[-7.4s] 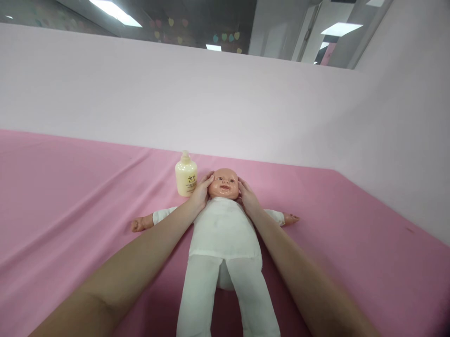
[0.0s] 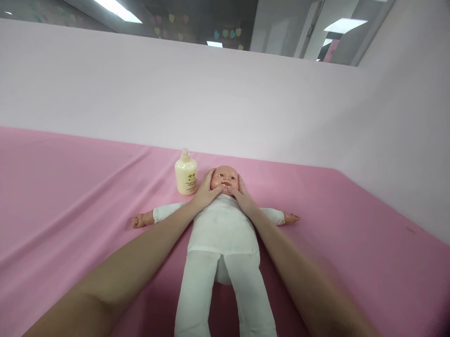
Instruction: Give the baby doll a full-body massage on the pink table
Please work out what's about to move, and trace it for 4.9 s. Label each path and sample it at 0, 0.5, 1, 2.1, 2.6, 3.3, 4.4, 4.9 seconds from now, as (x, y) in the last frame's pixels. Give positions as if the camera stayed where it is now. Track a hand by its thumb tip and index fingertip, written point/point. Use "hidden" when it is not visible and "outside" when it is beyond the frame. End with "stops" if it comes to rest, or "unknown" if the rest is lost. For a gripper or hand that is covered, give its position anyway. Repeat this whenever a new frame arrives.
left hand: (223, 184)/(216, 168) (222, 182)/(216, 167) (219, 178)/(216, 167) (228, 192)/(215, 166) (226, 190)/(216, 166) (225, 187)/(216, 166) (212, 173)/(212, 167) (211, 171)/(212, 167)

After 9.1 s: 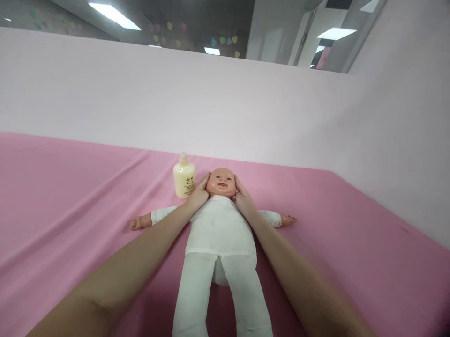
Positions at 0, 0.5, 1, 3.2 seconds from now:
left hand: (210, 194)/(210, 171) (219, 194)/(210, 170) (211, 176)/(215, 169) (217, 181)/(213, 170)
right hand: (231, 189)/(234, 174) (225, 188)/(237, 174) (235, 180)/(234, 171) (228, 185)/(234, 174)

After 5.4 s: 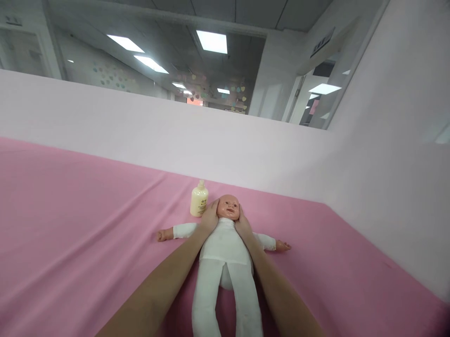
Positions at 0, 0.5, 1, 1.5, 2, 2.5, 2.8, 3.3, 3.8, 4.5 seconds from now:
baby doll in white bodysuit: (226, 248) (227, 249) (216, 256) (225, 256) (225, 256) (223, 269) (221, 269) (221, 270) (223, 269) (223, 266)
left hand: (219, 210)/(220, 198) (214, 234)/(215, 224) (202, 229)/(222, 224) (224, 255)/(231, 238) (220, 255)/(225, 244) (216, 259)/(221, 261) (212, 256)/(215, 261) (213, 258)/(219, 256) (222, 263)/(225, 243) (222, 261)/(226, 242)

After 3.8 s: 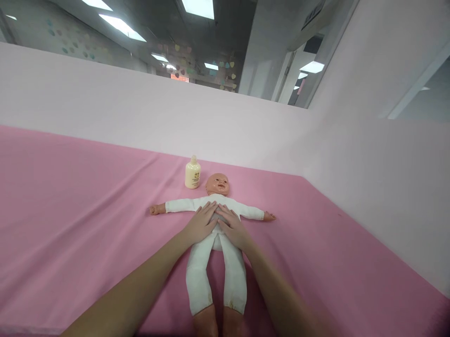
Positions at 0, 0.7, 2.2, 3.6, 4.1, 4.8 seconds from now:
left hand: (216, 216)/(218, 204) (217, 216)/(219, 203) (216, 215)/(219, 205) (213, 213)/(219, 205) (214, 217)/(223, 212) (213, 211)/(215, 199)
right hand: (218, 218)/(213, 208) (220, 218)/(214, 208) (221, 218)/(213, 211) (222, 218)/(214, 210) (212, 210)/(207, 201) (215, 214)/(221, 200)

